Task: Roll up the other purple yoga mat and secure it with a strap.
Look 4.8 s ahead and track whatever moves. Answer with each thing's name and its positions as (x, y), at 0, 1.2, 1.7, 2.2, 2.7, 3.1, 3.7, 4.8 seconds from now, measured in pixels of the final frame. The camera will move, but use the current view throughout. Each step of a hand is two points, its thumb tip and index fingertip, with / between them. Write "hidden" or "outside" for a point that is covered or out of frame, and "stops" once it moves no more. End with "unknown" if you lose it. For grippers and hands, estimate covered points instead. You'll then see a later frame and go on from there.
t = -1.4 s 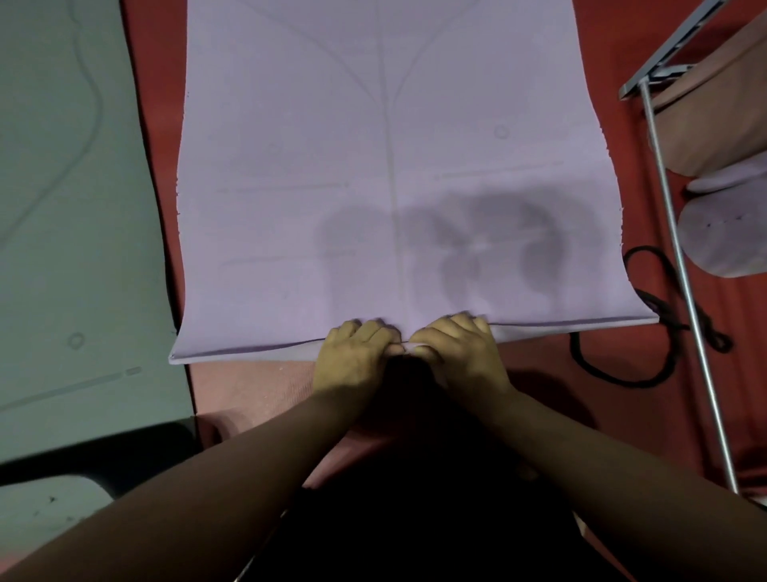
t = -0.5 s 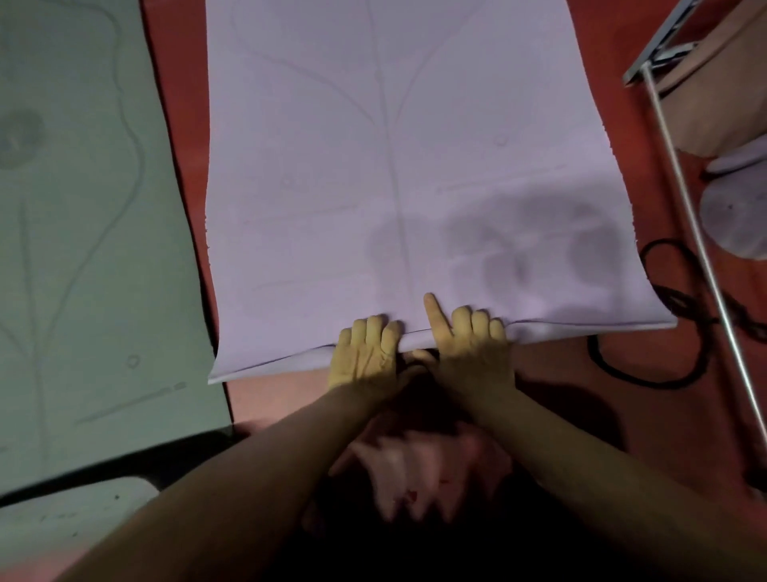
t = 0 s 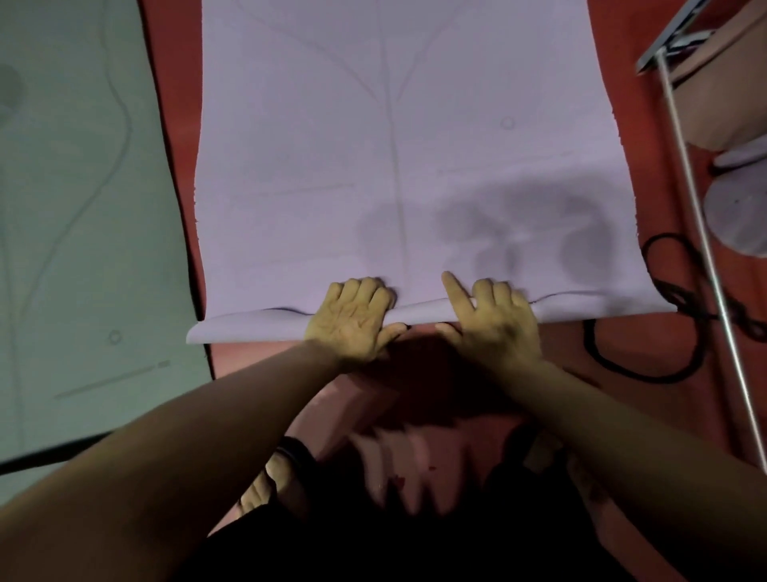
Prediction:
purple yoga mat: (413, 186) (414, 202) (411, 201) (412, 209) (407, 179) (402, 161) (398, 120) (382, 140)
left hand: (401, 321)/(380, 298) (362, 325)/(354, 289) (326, 336)/(336, 300) (324, 337)/(323, 292) (306, 291)/(301, 288) (321, 285)/(309, 266) (344, 266)/(309, 221) (326, 264)/(321, 257)
right hand: (437, 316)/(458, 270) (466, 313)/(459, 277) (498, 307)/(482, 278) (497, 309)/(487, 271) (504, 264)/(504, 258) (486, 256)/(501, 239) (456, 262)/(466, 192) (457, 239)/(462, 231)

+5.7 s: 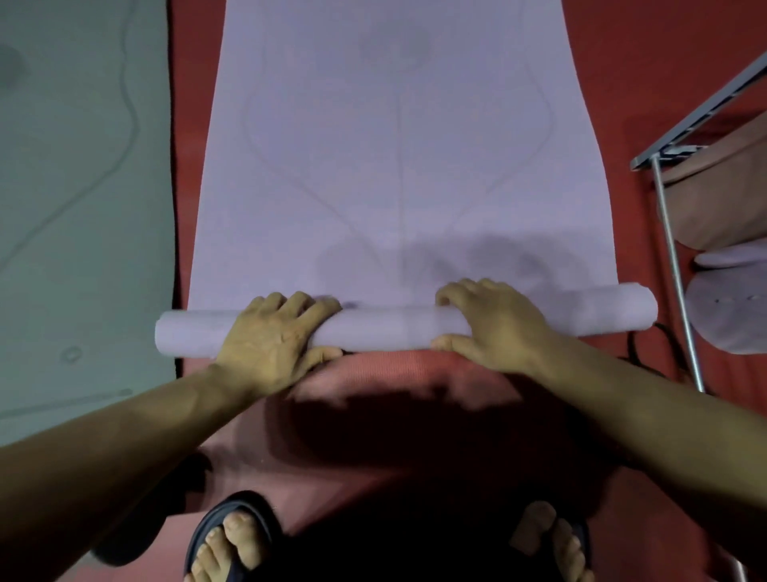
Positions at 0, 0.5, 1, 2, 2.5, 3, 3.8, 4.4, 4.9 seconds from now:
purple yoga mat: (401, 210) (400, 214) (399, 183) (394, 177) (395, 221) (396, 201) (397, 241) (396, 195) (396, 243)
left hand: (342, 348)/(332, 304) (347, 305)/(337, 286) (373, 301)/(363, 246) (361, 285)/(341, 236) (358, 348)/(355, 293) (356, 265)/(354, 251) (350, 374)/(350, 301) (349, 292)/(346, 246) (344, 381)/(352, 301)
right hand: (432, 342)/(444, 306) (438, 379)/(441, 321) (414, 290)/(423, 232) (420, 298)/(432, 222) (426, 354)/(423, 293) (445, 358)/(449, 280) (433, 368)/(423, 292) (419, 324)/(421, 228) (424, 375)/(408, 305)

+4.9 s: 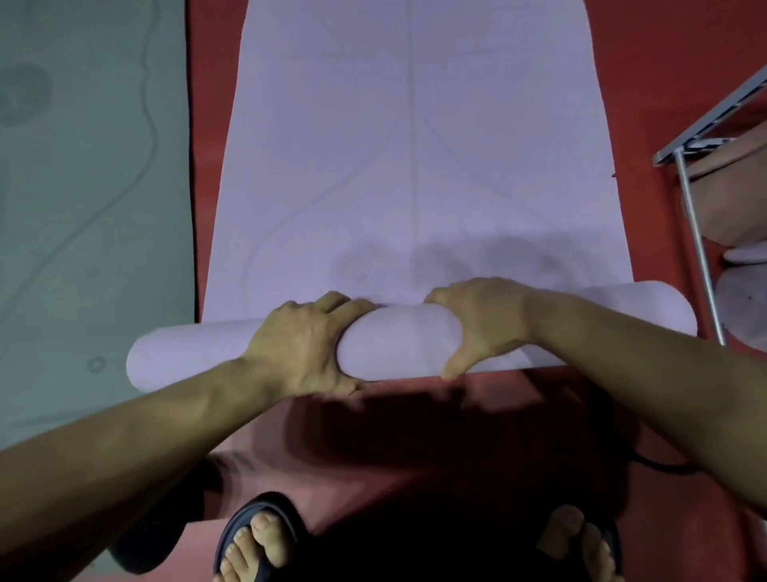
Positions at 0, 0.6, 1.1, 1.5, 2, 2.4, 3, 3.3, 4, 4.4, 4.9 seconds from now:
purple yoga mat: (415, 246) (415, 215) (418, 225) (418, 259) (419, 206) (411, 227) (409, 249) (400, 216) (408, 279) (406, 248) (397, 248)
left hand: (366, 384)/(372, 304) (353, 274)/(349, 244) (381, 335)/(368, 257) (372, 366)/(376, 292) (394, 323)/(381, 233) (379, 328)/(375, 243) (353, 328)/(370, 258) (368, 322)/(356, 223) (352, 365)/(372, 270) (349, 275)/(351, 250) (362, 329)/(348, 240)
right hand: (446, 377)/(427, 307) (450, 358)/(453, 265) (437, 328)/(432, 259) (459, 394)/(447, 294) (438, 315)/(443, 203) (439, 324)/(426, 232) (462, 390)/(459, 290) (436, 304)/(439, 209) (456, 376)/(457, 293) (461, 363)/(466, 254) (453, 316)/(461, 220)

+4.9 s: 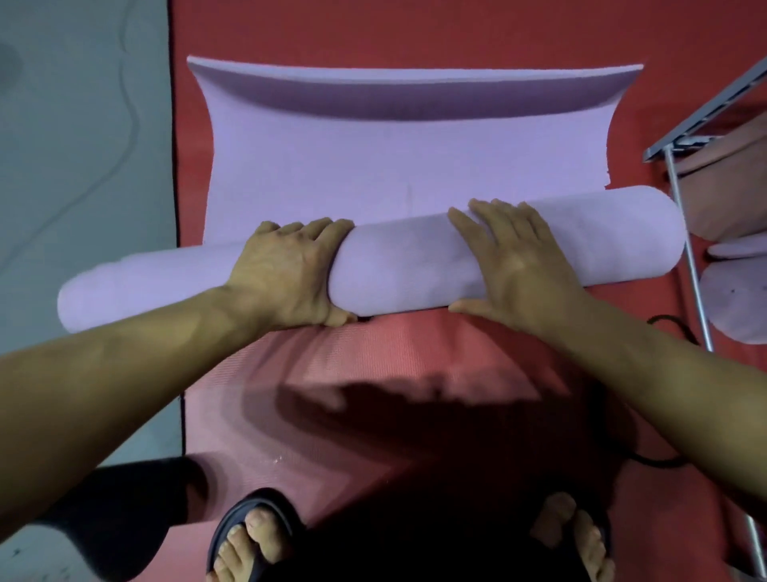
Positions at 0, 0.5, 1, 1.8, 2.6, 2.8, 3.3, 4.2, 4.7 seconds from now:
purple yoga mat: (395, 240) (386, 266) (376, 217) (390, 278) (402, 271) (421, 192) hidden hidden hidden
left hand: (360, 323)/(345, 232) (355, 341)/(353, 261) (351, 294)/(331, 178) (354, 320)/(333, 243) (333, 286)/(284, 285) (293, 198)/(285, 209) unknown
right hand: (451, 310)/(460, 212) (442, 279)/(445, 230) (432, 281)/(434, 198) (454, 297)/(419, 229) (471, 196)/(451, 247) (528, 55)/(517, 137) unknown

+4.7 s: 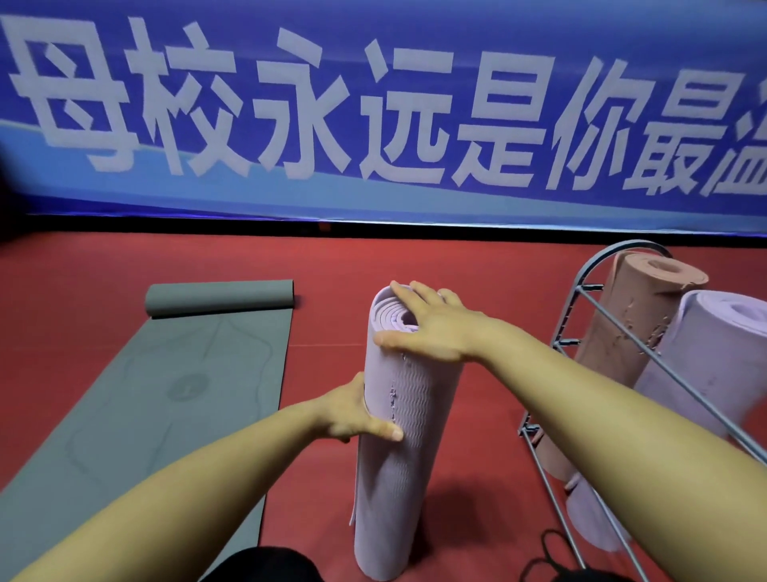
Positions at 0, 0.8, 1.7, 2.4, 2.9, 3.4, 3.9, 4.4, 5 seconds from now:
purple yoga mat: (404, 426) (398, 429) (411, 402) (471, 445) (467, 459) (429, 386) (415, 441) (404, 418) (403, 396)
black elastic loop strap: outside outside outside outside outside (491, 390) (387, 325) (409, 316) (407, 344)
left hand: (406, 439)/(405, 372) (369, 305)/(387, 328) (436, 304)/(424, 313) (518, 468)/(514, 425) (521, 488)/(521, 440) (437, 376)/(438, 348) (405, 369)/(383, 318) (386, 280)/(395, 312) (363, 335)/(362, 343)
right hand: (375, 338)/(392, 282) (396, 307)/(419, 290) (458, 291)/(438, 311) (533, 467)/(513, 480) outside (501, 381)/(504, 382) (413, 321)/(406, 326) (410, 373)/(440, 349) (436, 354)/(470, 360)

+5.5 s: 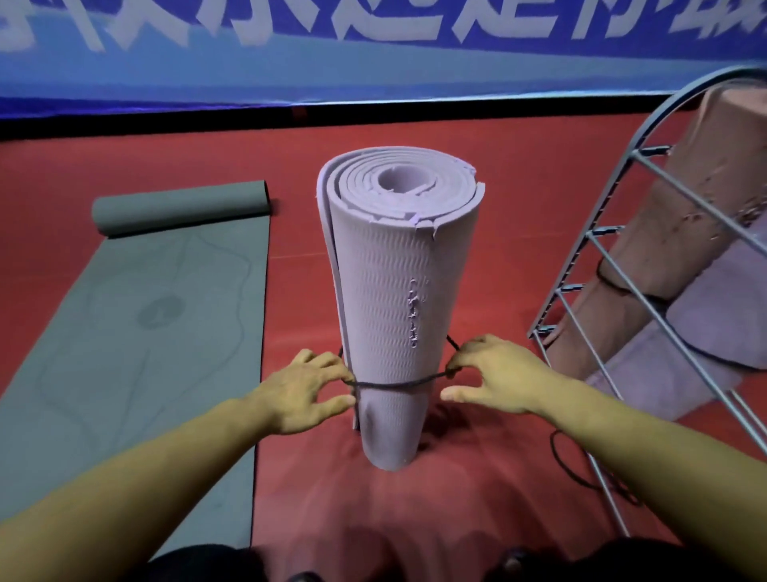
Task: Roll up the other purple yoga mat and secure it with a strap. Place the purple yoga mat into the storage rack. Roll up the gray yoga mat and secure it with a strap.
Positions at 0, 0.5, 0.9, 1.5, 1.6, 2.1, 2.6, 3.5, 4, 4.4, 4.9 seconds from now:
purple yoga mat: (395, 318) (408, 305) hidden hidden hidden outside outside hidden hidden hidden hidden
black elastic loop strap: (401, 383) (399, 379) hidden hidden hidden outside outside hidden hidden hidden hidden
gray yoga mat: (153, 330) (153, 330) (153, 330) (153, 330) (153, 330) (153, 330) (153, 330) (153, 330) (148, 383) (204, 375) (198, 361)
left hand: (356, 404)/(352, 387) (391, 362)/(378, 309) outside unknown
right hand: (441, 393)/(448, 374) (412, 369)/(432, 300) unknown

